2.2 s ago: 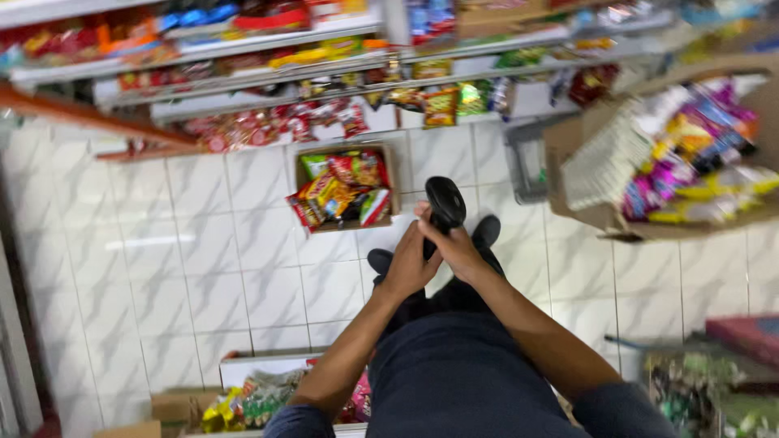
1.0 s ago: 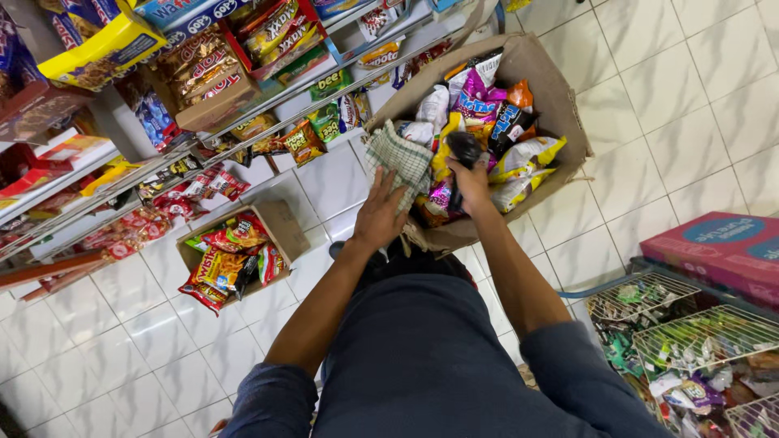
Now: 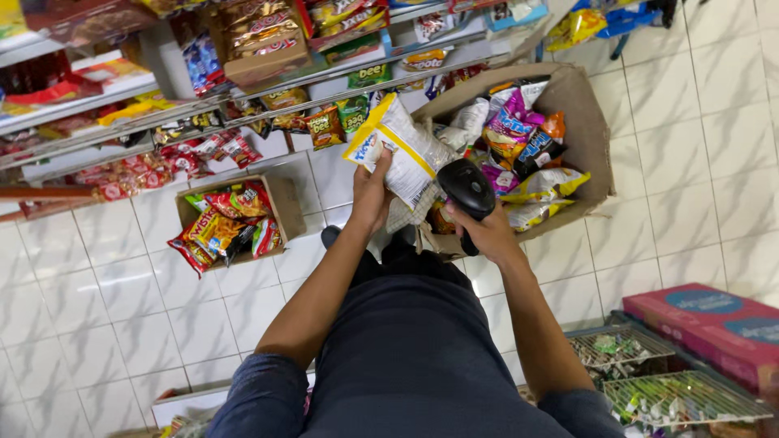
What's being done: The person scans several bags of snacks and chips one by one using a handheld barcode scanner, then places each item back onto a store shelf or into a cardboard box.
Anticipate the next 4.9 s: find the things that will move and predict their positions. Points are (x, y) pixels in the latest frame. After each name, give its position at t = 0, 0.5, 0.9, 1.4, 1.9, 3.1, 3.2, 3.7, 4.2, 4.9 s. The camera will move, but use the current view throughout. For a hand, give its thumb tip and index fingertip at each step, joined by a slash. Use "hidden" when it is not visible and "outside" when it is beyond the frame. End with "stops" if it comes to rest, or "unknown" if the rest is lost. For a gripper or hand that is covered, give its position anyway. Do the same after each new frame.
black handheld barcode scanner: (466, 191) (405, 199) (363, 207) (327, 164) (237, 156) hidden hidden hidden hidden hidden
yellow Tic Tac snack bag: (397, 150) (348, 151) (303, 143) (236, 150) (130, 94) hidden hidden hidden hidden hidden
left hand: (385, 154)/(386, 144) (351, 155)/(351, 146) (321, 163)/(317, 148) (272, 175)/(263, 153) (194, 162)/(159, 119) unknown
right hand: (448, 209)/(452, 205) (391, 226)/(402, 221) (349, 232)/(363, 223) (293, 184)/(304, 179) (204, 180)/(222, 142) unknown

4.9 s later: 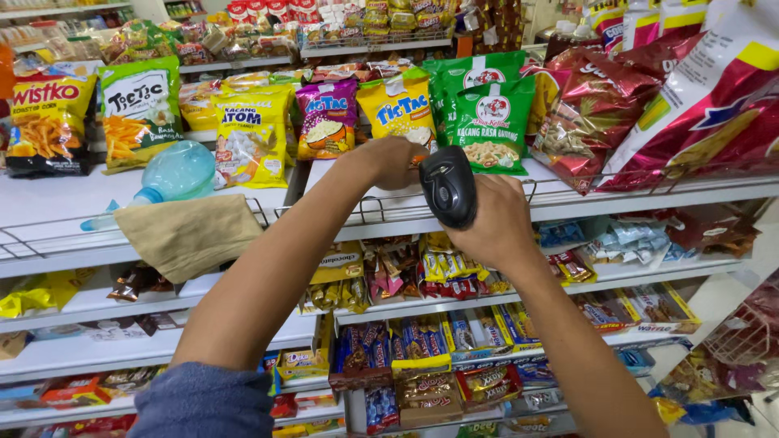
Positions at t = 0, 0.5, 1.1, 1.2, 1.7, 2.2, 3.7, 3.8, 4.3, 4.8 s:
black handheld barcode scanner: (448, 187) (538, 205) outside outside outside outside outside outside outside outside
yellow Tic Tac snack bag: (399, 116) (410, 148) hidden hidden hidden hidden hidden hidden hidden hidden
left hand: (423, 179)/(424, 166) (474, 205)/(476, 187) outside outside outside outside outside outside outside outside
right hand: (439, 213)/(454, 200) (496, 219)/(512, 182) outside outside outside outside outside outside outside outside

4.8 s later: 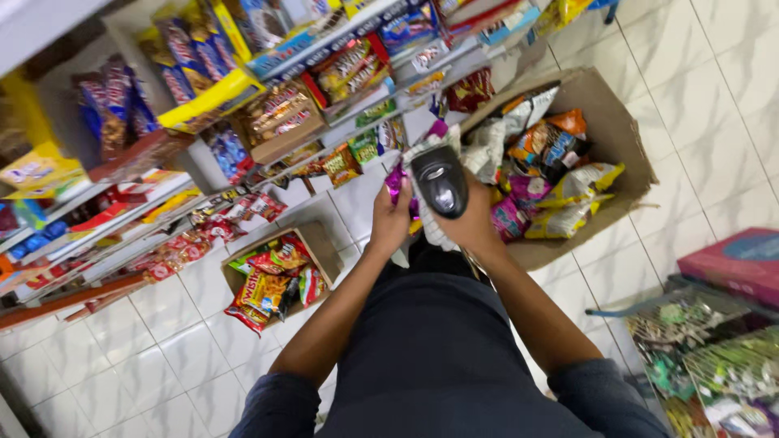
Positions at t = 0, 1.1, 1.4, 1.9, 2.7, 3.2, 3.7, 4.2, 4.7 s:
black handheld barcode scanner: (439, 183) (414, 208) (422, 216) (443, 234) (503, 157) (464, 171) (405, 208) (331, 192) (172, 117)
purple Tic Tac snack bag: (402, 189) (346, 191) (372, 213) (407, 197) (364, 181) (411, 171) (354, 155) (289, 145) (199, 71)
checkered cleaning cloth: (436, 219) (390, 230) (389, 214) (414, 236) (459, 177) (453, 174) (447, 171) stops
left hand: (408, 179)/(414, 176) (299, 194)/(317, 182) (331, 202)/(352, 195) (380, 203)/(397, 201) (357, 199)/(361, 185) (410, 192)/(400, 173) (350, 181)/(334, 164) (280, 188)/(248, 169) (49, 211)/outside
right hand: (429, 201)/(439, 171) (394, 225)/(418, 203) (392, 243)/(399, 213) (415, 249)/(426, 231) (482, 176)/(489, 162) (446, 192)/(450, 176) (398, 232)/(409, 221) (312, 217)/(322, 205) (153, 169)/(143, 102)

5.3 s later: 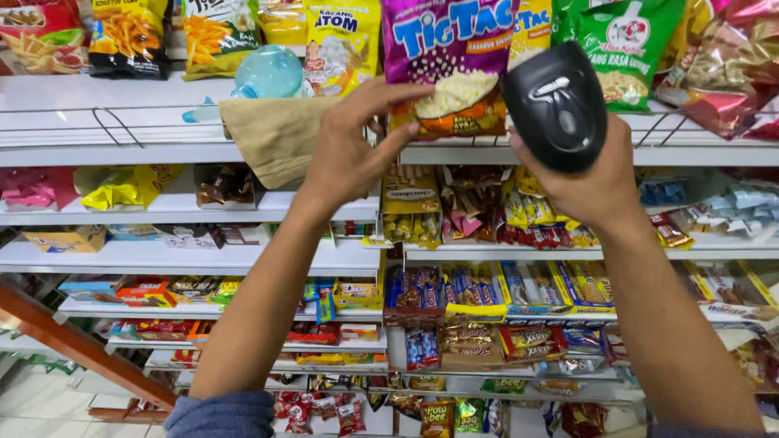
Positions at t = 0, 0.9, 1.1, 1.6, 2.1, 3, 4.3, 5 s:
black handheld barcode scanner: (556, 107) (431, 96) (430, 99) (432, 98) (433, 109) (629, 277) outside outside
purple Tic Tac snack bag: (448, 58) (421, 33) (423, 37) (425, 38) (425, 45) hidden hidden hidden
left hand: (414, 130)/(425, 86) (397, 96)/(420, 73) (395, 92)/(412, 75) (403, 99)/(414, 86) (409, 94)/(425, 81) (591, 268)/(628, 218) outside outside
right hand: (512, 139)/(524, 111) (447, 116)/(444, 104) (443, 121)/(444, 108) (447, 120)/(448, 109) (447, 128)/(446, 113) (650, 313)/(634, 242) outside outside

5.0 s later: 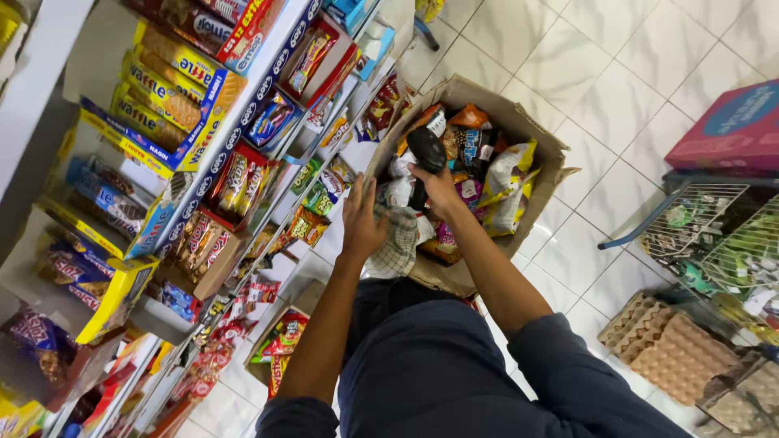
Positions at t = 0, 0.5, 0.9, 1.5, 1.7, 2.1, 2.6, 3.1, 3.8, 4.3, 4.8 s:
black handheld barcode scanner: (426, 150) (459, 184) (433, 163) (347, 207) (297, 247) (212, 330) (229, 349) (206, 299) outside outside hidden
black Tic Tac snack bag with white back: (426, 127) (417, 163) (392, 208) (315, 282) (263, 321) (206, 358) (195, 362) (182, 352) outside hidden hidden
checkered cleaning cloth: (396, 241) (378, 215) stops
left hand: (386, 214)/(371, 175) (427, 188)/(406, 163) (396, 217)/(384, 197) (288, 274)/(281, 266) (231, 330)/(197, 316) (194, 341)/(209, 347) (180, 361)/(194, 356) (229, 392)/(207, 389) outside unknown
right hand: (410, 167)/(417, 159) (440, 200)/(435, 178) (412, 192)/(419, 179) (332, 240)/(333, 221) (290, 279)/(290, 255) (217, 350)/(209, 331) (236, 371)/(238, 350) (211, 332)/(208, 305) outside outside unknown

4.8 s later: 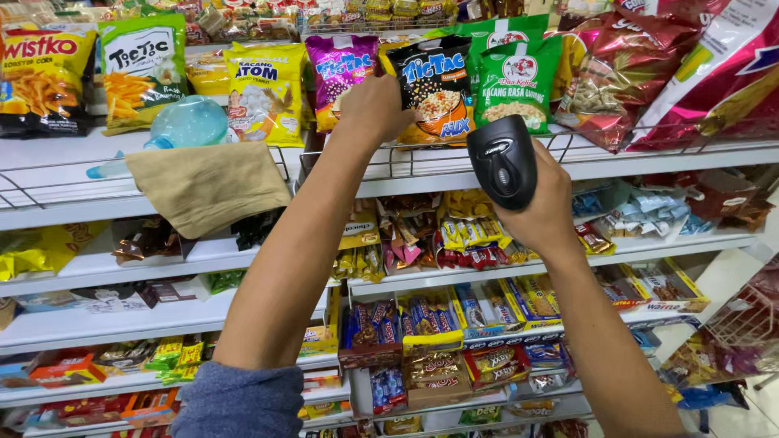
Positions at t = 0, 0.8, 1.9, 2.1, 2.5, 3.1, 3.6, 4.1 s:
black handheld barcode scanner: (503, 162) (496, 169) (623, 294) (646, 387) outside outside outside outside
left hand: (417, 116)/(390, 101) (456, 124)/(449, 124) (560, 292)/(566, 282) (598, 378)/(605, 367) outside outside outside outside
right hand: (488, 183)/(498, 147) (486, 191)/(495, 148) (585, 305)/(587, 278) (610, 387)/(614, 369) outside outside outside outside

